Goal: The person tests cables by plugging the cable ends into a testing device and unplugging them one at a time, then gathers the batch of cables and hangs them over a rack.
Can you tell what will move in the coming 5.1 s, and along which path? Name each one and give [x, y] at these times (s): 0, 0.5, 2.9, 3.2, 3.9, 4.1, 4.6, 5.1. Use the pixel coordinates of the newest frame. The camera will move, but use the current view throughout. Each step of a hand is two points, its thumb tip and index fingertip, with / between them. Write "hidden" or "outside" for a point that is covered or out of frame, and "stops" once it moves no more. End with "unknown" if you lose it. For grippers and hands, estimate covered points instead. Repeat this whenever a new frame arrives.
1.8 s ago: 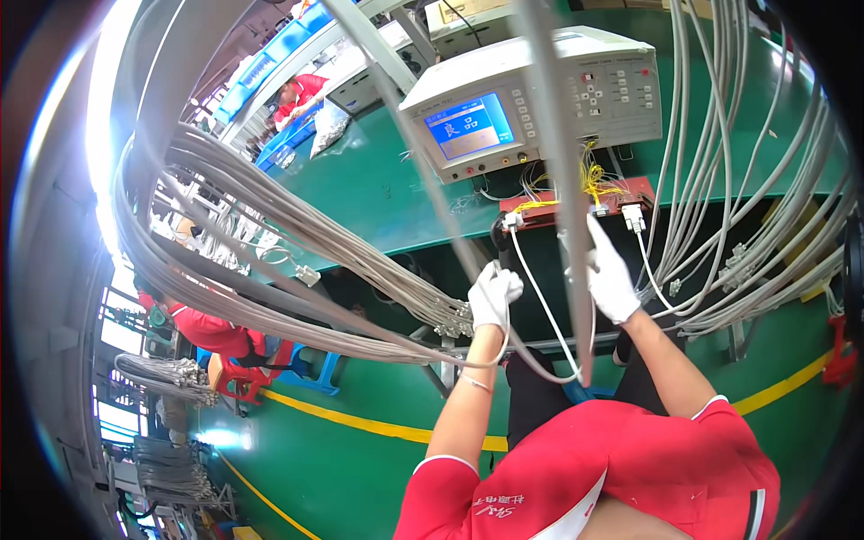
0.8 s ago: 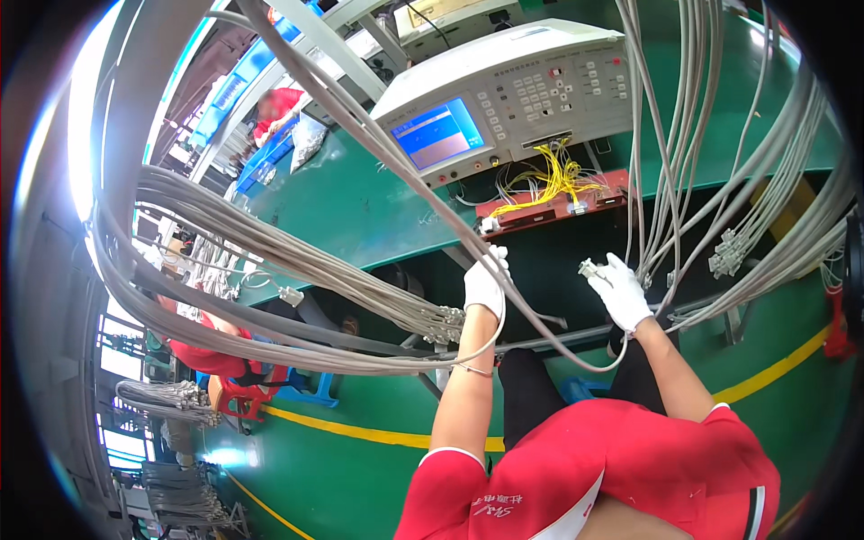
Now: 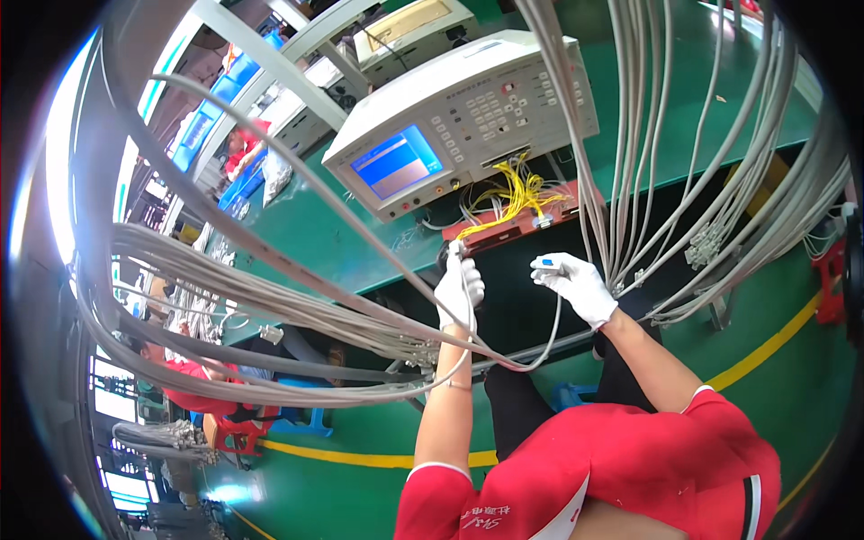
grey cable with connectors: [344, 213] [332, 216] [334, 224] [355, 207] [355, 201] [340, 220] [363, 207] [408, 172]
bunch of grey cables: [628, 148] [628, 148] [782, 162] [774, 164] [752, 169] stops
left hand: [455, 258]/[468, 268] [498, 350]/[509, 357] [505, 332]/[513, 339] [456, 314]/[466, 327] [452, 245]/[464, 256] [468, 270]/[487, 285] [527, 333]/[543, 325] [532, 326]/[536, 333]
right hand: [545, 280]/[536, 263] [579, 223]/[569, 244] [720, 230]/[704, 234] unknown

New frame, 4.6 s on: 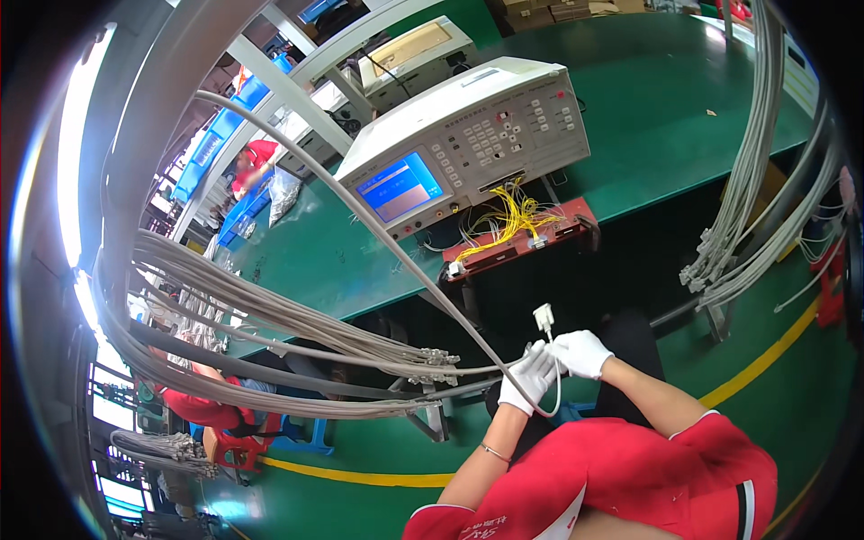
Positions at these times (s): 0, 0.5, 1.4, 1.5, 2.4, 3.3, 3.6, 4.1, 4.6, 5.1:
grey cable with connectors: [371, 227] [413, 195] [448, 193] [418, 211] [422, 244] [391, 241] [404, 193] [620, 137] [685, 173] [694, 177]
left hand: [527, 349]/[542, 341] [531, 342]/[536, 349] [530, 354]/[534, 357] [535, 356]/[538, 359] [523, 372]/[519, 359] [515, 395]/[521, 398] [523, 414]/[530, 412] [546, 391]/[548, 398] [555, 406]/[545, 415] [552, 409]/[547, 411]
right hand: [550, 348]/[554, 358] [542, 367]/[548, 367] [536, 374]/[541, 375] [537, 380]/[542, 380] [534, 373]/[538, 376] [397, 289]/[409, 286] [384, 277]/[386, 300] outside [678, 137]/[680, 148] [701, 156]/[691, 153]

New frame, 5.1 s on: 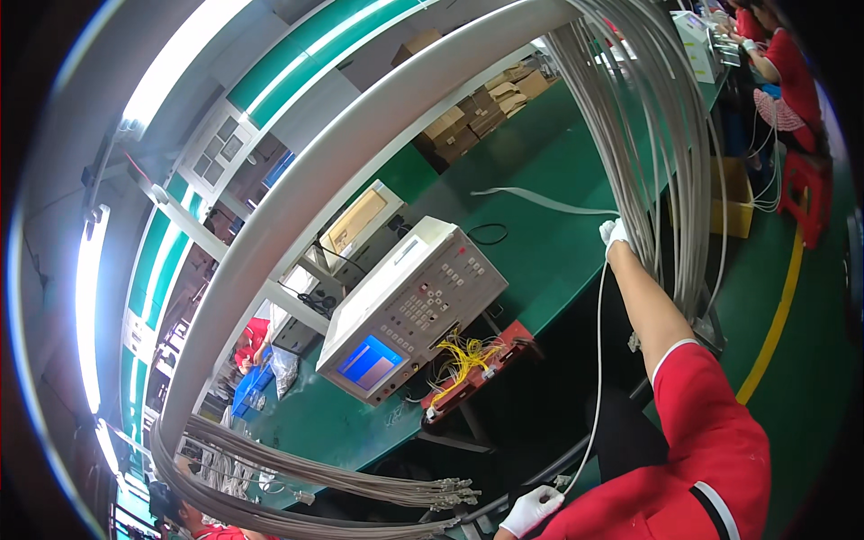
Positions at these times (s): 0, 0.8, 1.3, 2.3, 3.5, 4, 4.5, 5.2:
grey cable with connectors: [607, 250] [629, 257] [600, 202] [569, 188] [558, 211] stops
grey cable with connectors: hidden hidden hidden hidden hidden [328, 401] [394, 353] [445, 323]
left hand: [559, 494]/[558, 497] [539, 233]/[552, 261] [543, 196]/[536, 230] [538, 260]/[520, 256] unknown
right hand: [623, 214]/[613, 217] [588, 311]/[584, 284] [550, 226]/[547, 229] [534, 240]/[529, 232] [279, 419]/[264, 400] [443, 460]/[454, 460] [554, 442]/[554, 445] [528, 402]/[524, 399]

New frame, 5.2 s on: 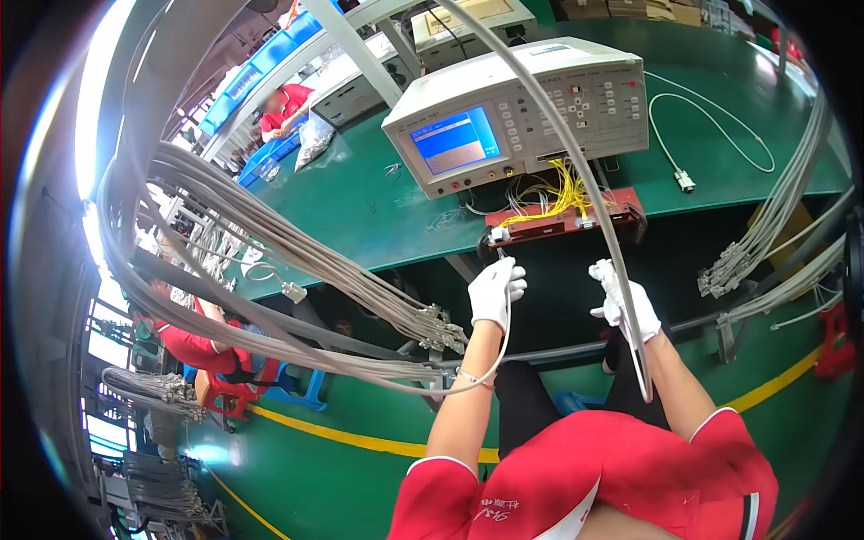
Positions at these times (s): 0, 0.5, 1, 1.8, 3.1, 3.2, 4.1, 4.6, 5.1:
grey cable with connectors: [567, 142] [390, 200] [401, 191] [488, 147] [670, 189] [670, 189] [670, 189] [670, 189] [716, 185]
grey cable with connectors: hidden hidden hidden hidden hidden hidden [420, 156] [415, 152] [430, 137]
left hand: [509, 261]/[513, 261] [502, 253]/[502, 251] [195, 273]/[278, 157] [103, 201]/[96, 193] unknown
right hand: [607, 280]/[596, 272] [613, 285]/[601, 288] [605, 265]/[599, 257] [612, 230]/[617, 237] [508, 314]/[504, 303] [443, 322]/[449, 281] [519, 324]/[523, 331] [571, 303]/[569, 307] [627, 228]/[627, 217]

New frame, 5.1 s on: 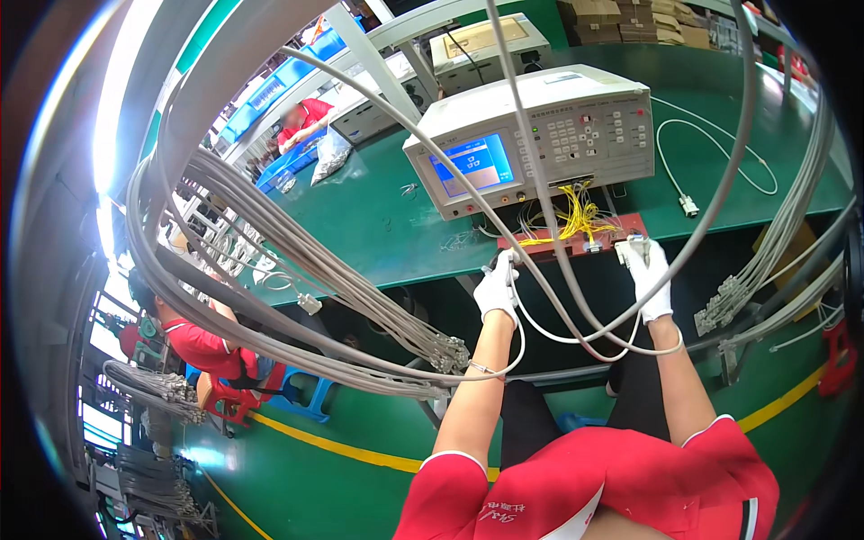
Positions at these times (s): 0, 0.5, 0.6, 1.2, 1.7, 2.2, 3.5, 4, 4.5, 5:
grey cable with connectors: [715, 209] [710, 211] [710, 211] [710, 211] [599, 106] [727, 240] [733, 214] [733, 214] hidden hidden
grey cable with connectors: [445, 162] [428, 183] [439, 176] [429, 175] [402, 216] [617, 300] [667, 291] [672, 286] stops
grey cable with connectors: hidden hidden hidden hidden hidden hidden hidden [316, 247] [487, 111] [530, 122]
left hand: [505, 254]/[512, 260] [510, 260]/[518, 272] [514, 274]/[517, 282] [506, 271]/[510, 267] [203, 264]/[275, 158] [736, 60]/[710, 28] [143, 203]/[120, 167] [136, 67]/[120, 80] [511, 325]/[501, 324] [542, 374]/[545, 382]
right hand: [630, 252]/[631, 242] [607, 278]/[606, 276] [600, 301]/[599, 297] [613, 282]/[609, 281] [608, 272]/[607, 262] [618, 261]/[614, 261] [622, 352]/[621, 359] [489, 314]/[498, 262] [521, 295]/[528, 305] [592, 350]/[587, 354]

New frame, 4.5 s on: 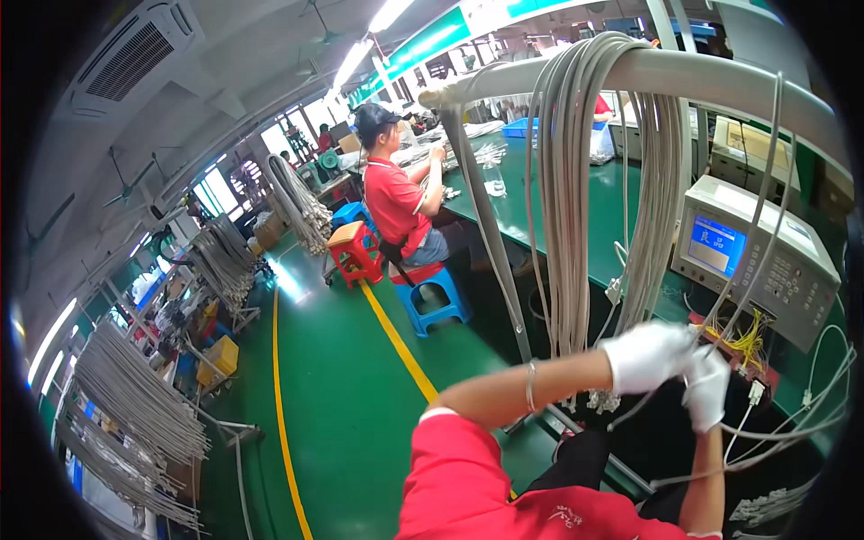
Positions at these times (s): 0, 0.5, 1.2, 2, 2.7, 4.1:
grey cable with connectors: [769, 436] [769, 436] [747, 467] [781, 456] [781, 456] hidden
grey cable with connectors: [759, 216] [762, 246] [833, 359] [798, 332] [701, 245] [641, 245]
left hand: [689, 363]/[679, 360] [629, 438]/[625, 447] [682, 343]/[681, 352] [680, 343]/[682, 348] [681, 344]/[684, 353] [638, 362]/[646, 371]
right hand: [688, 359]/[686, 370] [667, 457]/[660, 457] [752, 404]/[751, 397] [725, 425]/[723, 423] [729, 411]/[732, 398] [748, 386]/[743, 390]

